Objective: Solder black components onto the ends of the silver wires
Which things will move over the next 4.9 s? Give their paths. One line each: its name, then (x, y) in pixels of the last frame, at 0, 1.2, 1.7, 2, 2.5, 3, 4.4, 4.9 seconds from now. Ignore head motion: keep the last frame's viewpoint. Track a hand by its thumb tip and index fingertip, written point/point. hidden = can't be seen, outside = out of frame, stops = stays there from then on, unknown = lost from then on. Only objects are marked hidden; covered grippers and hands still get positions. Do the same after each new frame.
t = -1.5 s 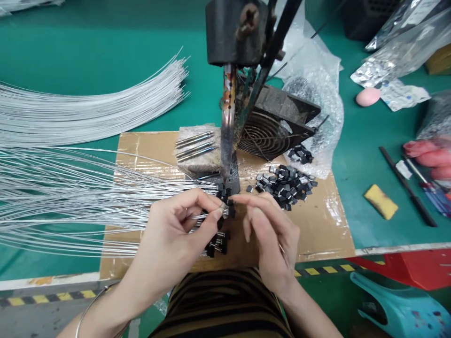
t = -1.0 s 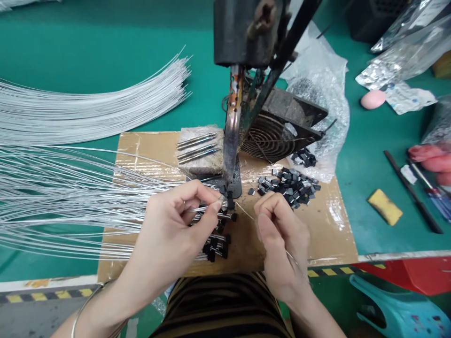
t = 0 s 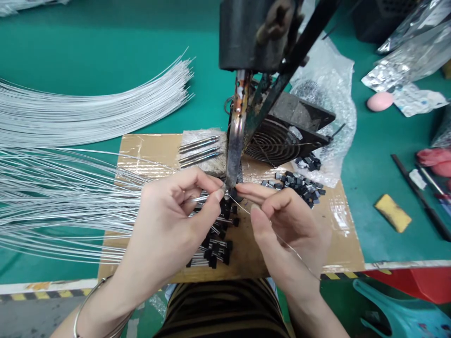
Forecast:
thin solder wire: (278, 238) (280, 240) (281, 242) (279, 241) (281, 245) (280, 243) (279, 246) (281, 247)

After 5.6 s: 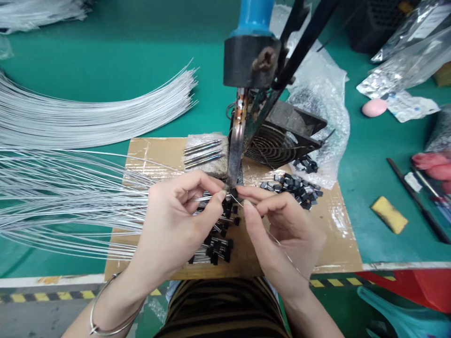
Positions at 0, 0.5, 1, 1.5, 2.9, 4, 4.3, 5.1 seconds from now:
thin solder wire: (276, 243) (273, 247) (272, 250) (271, 251) (271, 253) (331, 217) (330, 216) (325, 215)
silver wire pair: (204, 199) (204, 199) (203, 200) (204, 200) (204, 201) (176, 216) hidden hidden
small black component: (229, 195) (229, 196) (230, 196) (229, 196) (229, 197) (236, 221) stops
left hand: (225, 196)/(225, 200) (224, 195)/(224, 201) (225, 196)/(226, 201) (225, 198)/(225, 204) (224, 198)/(224, 204) (195, 211)/(205, 207) (149, 124)/(153, 123) (120, 100)/(133, 103)
right hand: (244, 211)/(252, 220) (243, 213)/(250, 221) (240, 216)/(247, 221) (240, 214)/(247, 219) (239, 215)/(245, 218) (356, 205)/(303, 197) (353, 204)/(303, 200) (333, 202)/(299, 202)

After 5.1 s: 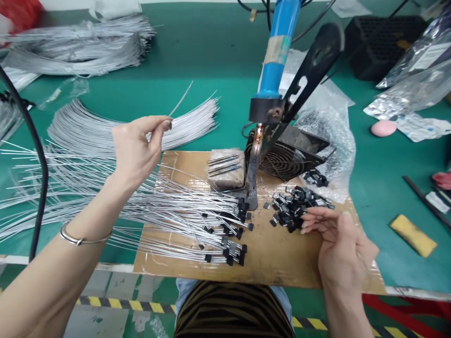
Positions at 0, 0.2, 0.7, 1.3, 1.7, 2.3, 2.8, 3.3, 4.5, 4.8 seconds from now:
thin solder wire: (337, 225) (338, 226) (289, 245) (282, 245) (280, 245) (277, 244) (293, 235) (278, 240) (281, 239) (281, 238)
silver wire pair: (168, 117) (165, 120) (198, 219) (212, 226) (221, 230) (220, 226) (217, 222) (219, 220) (222, 227) (222, 225)
left hand: (167, 123)/(174, 124) (168, 125)/(167, 118) (194, 215)/(187, 225) (205, 222)/(198, 236) (219, 228)/(220, 233) (241, 226)/(238, 237) (240, 220)/(235, 231) (238, 219)/(237, 224) (238, 226)/(237, 235) (238, 224)/(236, 231)
right hand: (344, 213)/(311, 213) (347, 213)/(313, 212) (262, 229)/(256, 235) (245, 231)/(252, 242) (243, 235)/(252, 248) (246, 230)/(249, 243) (272, 217)/(265, 232) (254, 225)/(244, 221) (253, 225)/(250, 232) (254, 225)/(247, 229)

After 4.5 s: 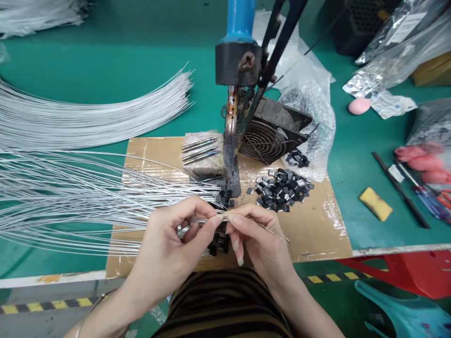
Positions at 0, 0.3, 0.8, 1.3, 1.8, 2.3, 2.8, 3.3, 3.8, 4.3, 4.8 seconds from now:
thin solder wire: (262, 226) (262, 226) (265, 226) (261, 227) (260, 227) (263, 223) (262, 223) (263, 228) (293, 224) (300, 218) (280, 218)
silver wire pair: (199, 221) (199, 219) (201, 217) (201, 215) (203, 216) (204, 218) (205, 217) (202, 215) (198, 215) (199, 213) (201, 209)
small black component: (249, 191) (249, 191) (249, 191) (249, 191) (249, 191) (249, 191) (249, 191) (249, 191) (251, 191) (258, 189) (245, 200)
left hand: (218, 217)/(217, 227) (218, 215)/(216, 223) (217, 213)/(219, 222) (217, 210)/(217, 216) (217, 214)/(219, 221) (218, 216)/(220, 220) (219, 214)/(220, 218) (217, 212)/(217, 217) (214, 212)/(217, 214) (211, 211)/(213, 213) (217, 206)/(217, 211)
right hand: (232, 215)/(229, 223) (233, 215)/(227, 220) (233, 210)/(227, 215) (232, 213)/(226, 211) (232, 214)/(227, 215) (233, 213)/(232, 223) (233, 212)/(229, 215) (237, 211)/(230, 208) (256, 192)/(254, 191) (261, 194)/(258, 189) (245, 198)/(246, 200)

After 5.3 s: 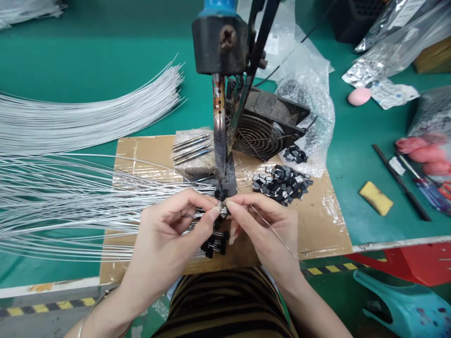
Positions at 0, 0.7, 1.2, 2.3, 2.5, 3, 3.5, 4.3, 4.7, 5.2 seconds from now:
thin solder wire: (269, 226) (268, 224) (269, 236) (267, 222) (267, 222) (266, 224) (264, 226) (263, 228) (262, 229) (260, 233)
silver wire pair: (197, 213) (198, 212) (199, 202) (193, 191) stops
small black component: (223, 209) (223, 208) (222, 195) (217, 185) stops
left hand: (217, 210)/(218, 217) (219, 209)/(221, 216) (219, 198)/(218, 203) (212, 187)/(216, 189) (212, 186)/(216, 188) (211, 187)/(215, 189) (212, 187)/(216, 189) (212, 189)/(215, 193) stops
right hand: (227, 204)/(227, 206) (229, 203)/(227, 204) (248, 204)/(239, 196) (236, 200)/(243, 211) (237, 199)/(244, 211) (235, 199)/(242, 210) (234, 200)/(240, 210) (233, 203)/(237, 209) stops

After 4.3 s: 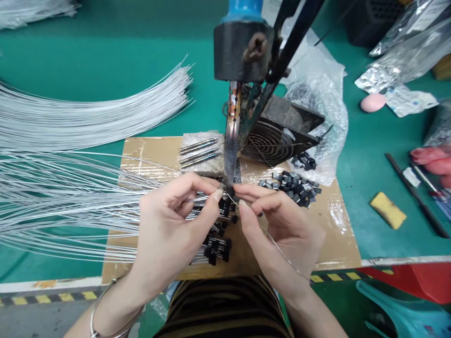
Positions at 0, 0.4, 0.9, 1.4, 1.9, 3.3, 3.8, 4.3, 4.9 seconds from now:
thin solder wire: (272, 240) (271, 240) (269, 245) (268, 246) (266, 249) (265, 250) (264, 249) (264, 249) (338, 232)
silver wire pair: (200, 199) (200, 199) (200, 200) (201, 199) (200, 200) (200, 201) (200, 201) (200, 201) (186, 212)
small black component: (226, 195) (226, 195) (226, 196) (226, 195) (226, 196) (226, 197) (225, 197) (225, 197) (234, 219)
left hand: (219, 195)/(222, 200) (220, 195)/(225, 198) (221, 195)/(225, 200) (221, 196)/(225, 201) (221, 196)/(225, 199) (221, 196)/(223, 202) (221, 197)/(224, 202) (221, 196)/(223, 202) (205, 205)/(210, 207)
right hand: (241, 211)/(246, 219) (240, 211)/(244, 218) (240, 213)/(242, 217) (237, 214)/(241, 216) (239, 212)/(240, 215) (239, 209)/(238, 213) (237, 208)/(238, 213) (239, 207)/(238, 212) (302, 190)/(311, 200)

